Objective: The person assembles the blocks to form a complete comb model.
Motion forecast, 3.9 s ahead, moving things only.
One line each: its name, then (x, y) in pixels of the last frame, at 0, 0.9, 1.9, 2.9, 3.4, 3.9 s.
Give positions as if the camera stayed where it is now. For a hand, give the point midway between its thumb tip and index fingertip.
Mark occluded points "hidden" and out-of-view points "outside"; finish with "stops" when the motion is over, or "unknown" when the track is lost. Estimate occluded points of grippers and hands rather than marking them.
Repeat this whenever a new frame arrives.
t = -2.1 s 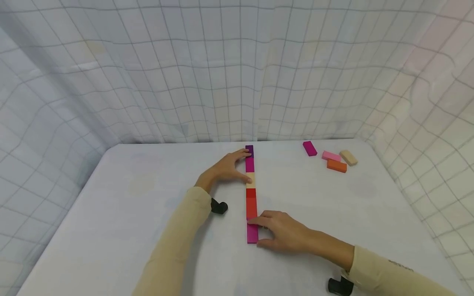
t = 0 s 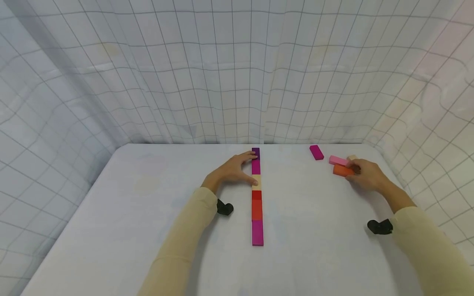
orange block: (343, 171) (309, 149) (272, 152) (268, 151) stops
right hand: (338, 173) (303, 150) (267, 151) (262, 151) (271, 147) (298, 144)

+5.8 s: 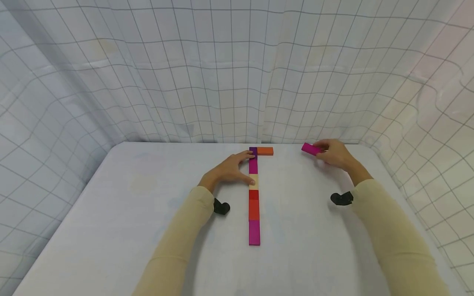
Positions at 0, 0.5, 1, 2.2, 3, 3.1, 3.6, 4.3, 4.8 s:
magenta block: (312, 150) (293, 154) (275, 161) (266, 162) stops
right hand: (307, 151) (289, 155) (270, 161) (263, 161) (290, 152) (295, 151) (316, 152) (331, 163) (332, 163)

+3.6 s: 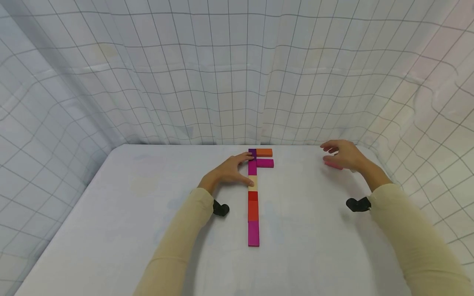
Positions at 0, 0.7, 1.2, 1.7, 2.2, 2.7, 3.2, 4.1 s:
light pink block: (333, 164) (335, 163) (335, 163) (330, 160) (315, 157) (298, 163) (281, 169) (267, 176)
right hand: (314, 153) (330, 163) (331, 164) (327, 161) (310, 159) (294, 163) (277, 170) (263, 176)

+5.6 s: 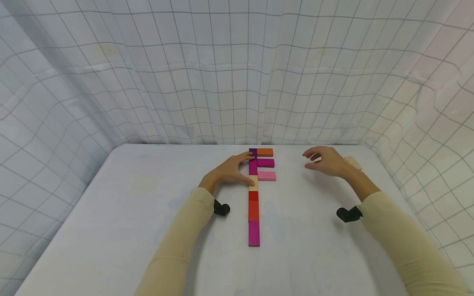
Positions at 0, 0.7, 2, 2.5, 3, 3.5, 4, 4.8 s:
cream wooden block: (353, 163) hidden (353, 164) (344, 157) (323, 153) (306, 160) (286, 175) (270, 187)
right hand: (297, 161) (331, 153) (347, 167) (339, 160) (318, 155) (302, 162) (281, 177) (266, 189)

